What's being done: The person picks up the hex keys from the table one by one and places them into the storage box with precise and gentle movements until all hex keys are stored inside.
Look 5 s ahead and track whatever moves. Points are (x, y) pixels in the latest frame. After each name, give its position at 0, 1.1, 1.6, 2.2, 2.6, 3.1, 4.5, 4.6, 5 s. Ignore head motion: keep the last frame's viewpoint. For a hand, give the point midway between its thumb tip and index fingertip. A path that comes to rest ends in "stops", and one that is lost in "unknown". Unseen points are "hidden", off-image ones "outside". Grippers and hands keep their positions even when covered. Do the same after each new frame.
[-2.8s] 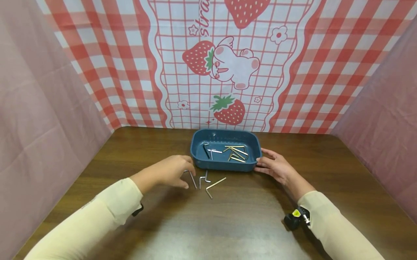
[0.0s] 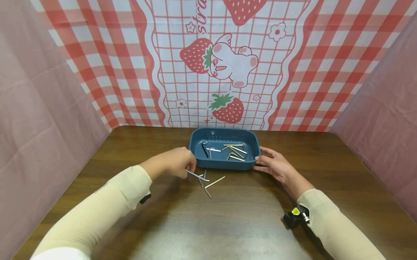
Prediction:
long silver hex key: (196, 175) (206, 149) (210, 147) (209, 153) (216, 159) stops
left hand: (193, 171) (204, 147) (208, 143) (213, 147) (218, 146) (218, 143) (217, 164) (217, 168) (219, 178)

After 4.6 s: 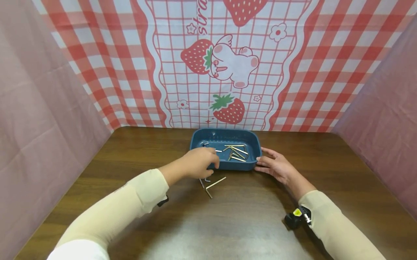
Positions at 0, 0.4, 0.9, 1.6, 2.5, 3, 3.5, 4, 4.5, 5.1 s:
long gold hex key: (214, 183) (214, 183) (220, 181) (216, 187) (219, 187) (219, 186) (220, 179) (220, 166) (220, 147) hidden
left hand: (218, 169) (220, 178) (221, 185) (221, 189) (223, 189) (223, 188) (224, 181) (224, 168) (224, 149) (219, 143)

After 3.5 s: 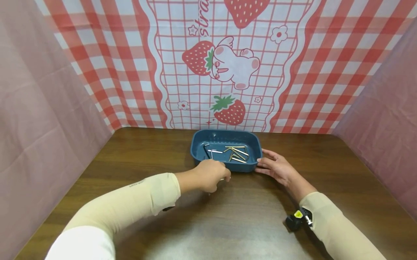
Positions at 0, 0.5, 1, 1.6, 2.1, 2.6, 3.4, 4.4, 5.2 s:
long gold hex key: (220, 180) (221, 167) (221, 148) hidden hidden hidden (216, 150) stops
left hand: (225, 182) (224, 169) (225, 150) (219, 145) (221, 142) (219, 146) (226, 141) (232, 146) (222, 161)

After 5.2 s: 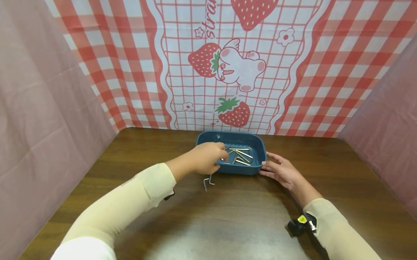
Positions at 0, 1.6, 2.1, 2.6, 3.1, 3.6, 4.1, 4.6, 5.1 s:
small silver hex key: (205, 183) hidden (207, 181) (205, 185) (207, 180) (211, 170) (216, 154) (215, 149) (212, 151)
left hand: (226, 163) (208, 185) (207, 182) (206, 184) (209, 180) (213, 169) (219, 153) (217, 146) (216, 143)

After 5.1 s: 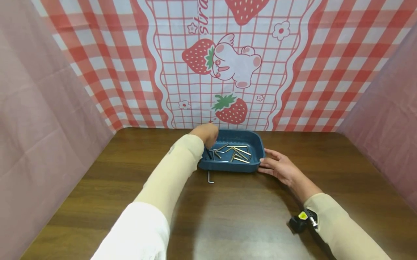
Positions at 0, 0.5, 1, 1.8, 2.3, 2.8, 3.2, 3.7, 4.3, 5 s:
small silver hex key: (208, 178) (208, 178) (208, 178) (208, 178) (208, 178) (208, 178) (208, 178) (210, 181) (211, 184) (211, 188)
left hand: (214, 141) (213, 145) (214, 142) (215, 146) (214, 154) (211, 170) (211, 176) (211, 181) (210, 183) (213, 188)

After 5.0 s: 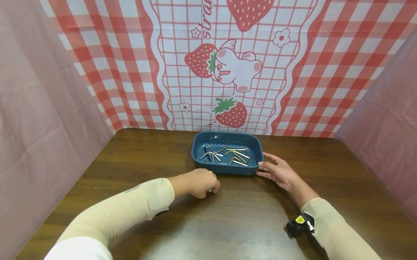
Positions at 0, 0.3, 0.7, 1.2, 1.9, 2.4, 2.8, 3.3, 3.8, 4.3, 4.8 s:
small silver hex key: (210, 190) (209, 190) (210, 190) (218, 185) (229, 161) (228, 149) (221, 144) hidden hidden hidden hidden
left hand: (212, 190) (210, 191) (212, 189) (218, 182) (228, 161) (228, 148) (221, 144) (219, 143) (218, 148) (219, 146) (223, 142)

